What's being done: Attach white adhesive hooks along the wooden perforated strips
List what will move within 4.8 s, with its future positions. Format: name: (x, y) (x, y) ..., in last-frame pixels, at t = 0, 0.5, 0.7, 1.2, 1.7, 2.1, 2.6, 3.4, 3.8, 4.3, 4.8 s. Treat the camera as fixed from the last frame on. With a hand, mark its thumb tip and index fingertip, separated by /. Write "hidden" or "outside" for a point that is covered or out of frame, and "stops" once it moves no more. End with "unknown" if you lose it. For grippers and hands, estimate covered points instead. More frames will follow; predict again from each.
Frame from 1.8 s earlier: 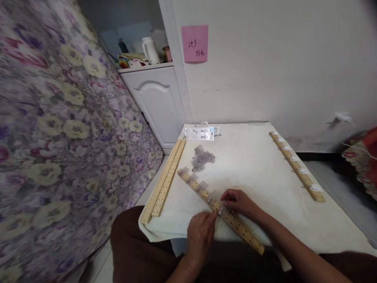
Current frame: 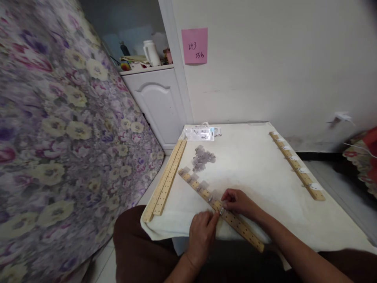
translucent adhesive hook: hidden hidden hidden hidden (209, 162) (222, 175) (238, 186) (226, 203) (230, 210) (233, 217) (238, 218)
translucent adhesive hook: hidden hidden hidden hidden hidden (220, 173) (234, 182) (233, 194) (241, 193) stops
left hand: (213, 221)/(219, 212) (211, 222)/(218, 213) (210, 222)/(217, 211) (204, 218)/(209, 214) (201, 218)/(207, 217) (201, 219)/(207, 215) (205, 215)/(208, 213) (223, 202)/(230, 211) (229, 208)/(229, 219) (235, 217)/(234, 220) (241, 230)/(238, 230)
right hand: (226, 207)/(224, 202) (225, 204)/(224, 201) (227, 200)/(225, 197) (226, 180)/(226, 180) (213, 162)/(214, 163) (225, 176)/(226, 177) (243, 187)/(243, 187) (245, 203)/(242, 206) (247, 214)/(236, 214) (250, 207)/(241, 204) (244, 216)/(242, 212)

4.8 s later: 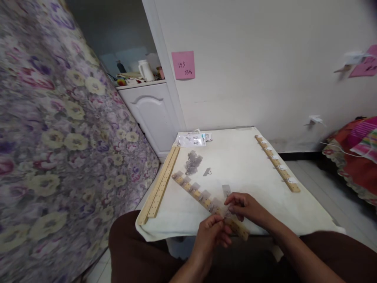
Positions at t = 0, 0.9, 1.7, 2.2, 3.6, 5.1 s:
left hand: (226, 222)/(225, 223) (216, 234)/(223, 226) (213, 238)/(224, 222) (213, 237)/(224, 223) (215, 236)/(224, 223) (211, 237)/(221, 226)
right hand: (229, 209)/(227, 207) (229, 214)/(227, 210) (229, 214)/(227, 210) (229, 215)/(228, 210) (229, 216)/(228, 211) (248, 226)/(253, 234)

